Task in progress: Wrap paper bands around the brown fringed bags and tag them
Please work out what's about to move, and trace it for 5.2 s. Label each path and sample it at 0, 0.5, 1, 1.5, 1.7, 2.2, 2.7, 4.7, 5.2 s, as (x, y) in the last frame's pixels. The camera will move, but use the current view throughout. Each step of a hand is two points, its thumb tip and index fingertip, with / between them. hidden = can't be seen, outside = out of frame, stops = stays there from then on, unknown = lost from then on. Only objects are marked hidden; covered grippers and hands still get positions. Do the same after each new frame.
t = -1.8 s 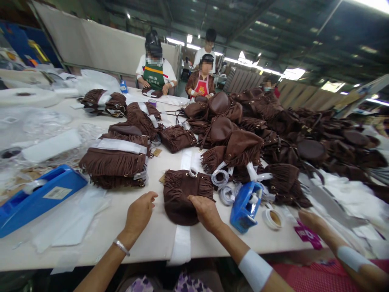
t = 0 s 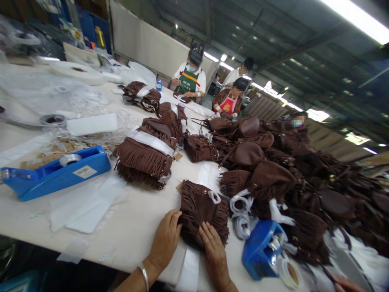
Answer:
brown fringed bag: (204, 214) (204, 214) (203, 216) (204, 216) (203, 216) (202, 216) (205, 216) (196, 213) (202, 215)
left hand: (176, 225)/(182, 215) (175, 228)/(184, 220) (173, 233)/(182, 231) (174, 228)/(185, 223) (173, 231)/(182, 233) (186, 191)/(182, 195) (192, 188)/(188, 185) outside outside/(190, 284)
right hand: (211, 245)/(200, 230) (211, 244)/(201, 229) (212, 245)/(202, 229) (201, 246)/(200, 226) (200, 245)/(191, 218) (192, 249)/(190, 220) (189, 242)/(187, 218) (188, 245)/(182, 229) (206, 221)/(202, 214)

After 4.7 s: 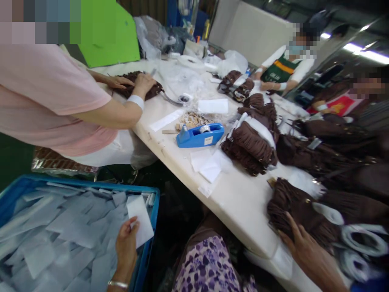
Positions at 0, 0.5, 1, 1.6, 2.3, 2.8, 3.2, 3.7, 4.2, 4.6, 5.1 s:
brown fringed bag: (302, 215) (313, 221) (313, 220) (314, 220) (320, 222) (323, 224) (317, 223) (321, 224) (318, 225) (312, 223) (313, 218)
white foam pad: (140, 221) outside (308, 244) (310, 243) (311, 246) (304, 248) (312, 244) (309, 240) (309, 240) hidden hidden
left hand: (136, 221)/(134, 219) outside/(313, 271) (326, 273)/(297, 239) (318, 268)/(304, 239) (308, 252)/(311, 243) (302, 245)/(297, 244) (301, 238)/(306, 233) (300, 220)/(308, 226) (293, 203)/(297, 202) (288, 231)/(315, 232) (285, 223)/(306, 227)
right hand: (285, 238)/(277, 221) (321, 229)/(311, 220) (314, 222)/(308, 216) (314, 223)/(307, 216) (318, 231)/(308, 219) (314, 258)/(315, 230) (313, 259)/(308, 231) (314, 258)/(306, 230) (311, 257)/(308, 232) (309, 255)/(302, 234) (307, 177)/(307, 184)

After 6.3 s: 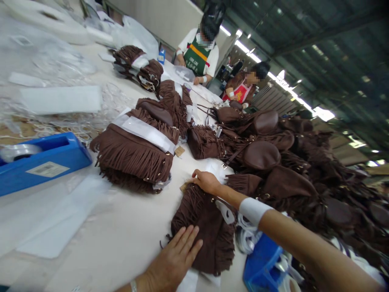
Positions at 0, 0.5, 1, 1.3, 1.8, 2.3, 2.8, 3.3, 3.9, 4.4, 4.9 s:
brown fringed bag: (204, 230) (205, 225) (207, 231) (207, 228) (210, 228) (208, 230) (207, 230) (208, 232) (210, 233) (215, 243) (215, 238)
left hand: (186, 255)/(202, 242) (195, 269)/(202, 245) (168, 234)/(177, 225) (172, 230)/(179, 230) (180, 235)/(190, 230) (172, 234)/(180, 240) (173, 235)/(184, 239) (173, 237)/(188, 233) (203, 248)/(211, 225) (200, 239)/(207, 216) (192, 251)/(197, 227)
right hand: (192, 178)/(194, 176) (188, 275)/(201, 230) (188, 272)/(201, 229) unknown

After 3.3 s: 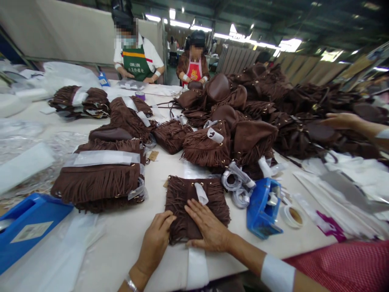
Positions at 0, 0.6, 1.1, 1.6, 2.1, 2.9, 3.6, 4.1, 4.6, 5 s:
brown fringed bag: (196, 209) (195, 209) (197, 215) (199, 211) (200, 209) (195, 209) (195, 212) (192, 208) (190, 204) (194, 210)
brown fringed bag: (207, 146) (207, 146) (207, 146) (207, 146) (207, 146) (207, 146) (207, 146) (217, 142) (222, 133) (219, 139)
left hand: (165, 228)/(177, 219) (191, 224)/(188, 203) (179, 219)/(172, 199) (179, 231)/(172, 211) (202, 223)/(198, 203) (204, 223)/(203, 205) (195, 220)/(195, 205) unknown

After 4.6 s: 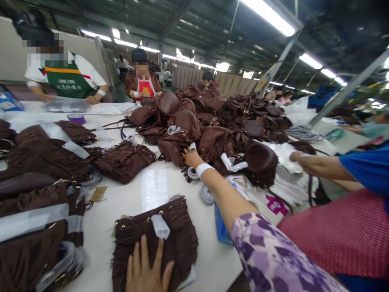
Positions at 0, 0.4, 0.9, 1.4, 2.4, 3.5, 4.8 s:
brown fringed bag: (154, 246) (157, 256) (160, 254) (162, 256) (165, 254) (159, 252) (159, 254)
brown fringed bag: (179, 149) (176, 157) stops
left hand: (167, 267)/(163, 244) (169, 269)/(163, 245) (171, 272)/(165, 246) (171, 273)/(168, 246) (172, 272)/(167, 245) outside/(179, 262) outside/(176, 262)
right hand: (184, 165)/(183, 158) (191, 221)/(189, 209) (199, 238)/(198, 226) (201, 271)/(195, 268) (209, 259)/(201, 240) (192, 271)/(197, 283) (211, 252)/(208, 250)

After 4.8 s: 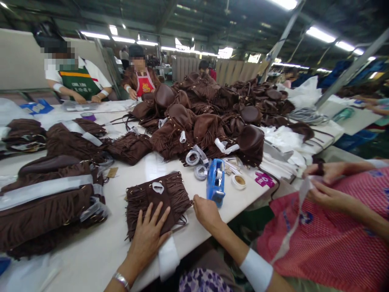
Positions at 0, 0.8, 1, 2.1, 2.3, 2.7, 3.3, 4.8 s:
left hand: (169, 229)/(170, 208) (169, 229)/(170, 209) (169, 229)/(169, 209) (168, 228)/(169, 209) (168, 228)/(169, 208) (168, 229)/(169, 209) (168, 233)/(169, 209) (155, 214)/(154, 195)
right hand: (196, 202)/(194, 203) (179, 228)/(169, 213) (188, 210)/(185, 209) (180, 191)/(176, 188) (187, 188)/(184, 188) (180, 188)/(175, 187) (181, 280)/(184, 291) (159, 206)/(153, 190)

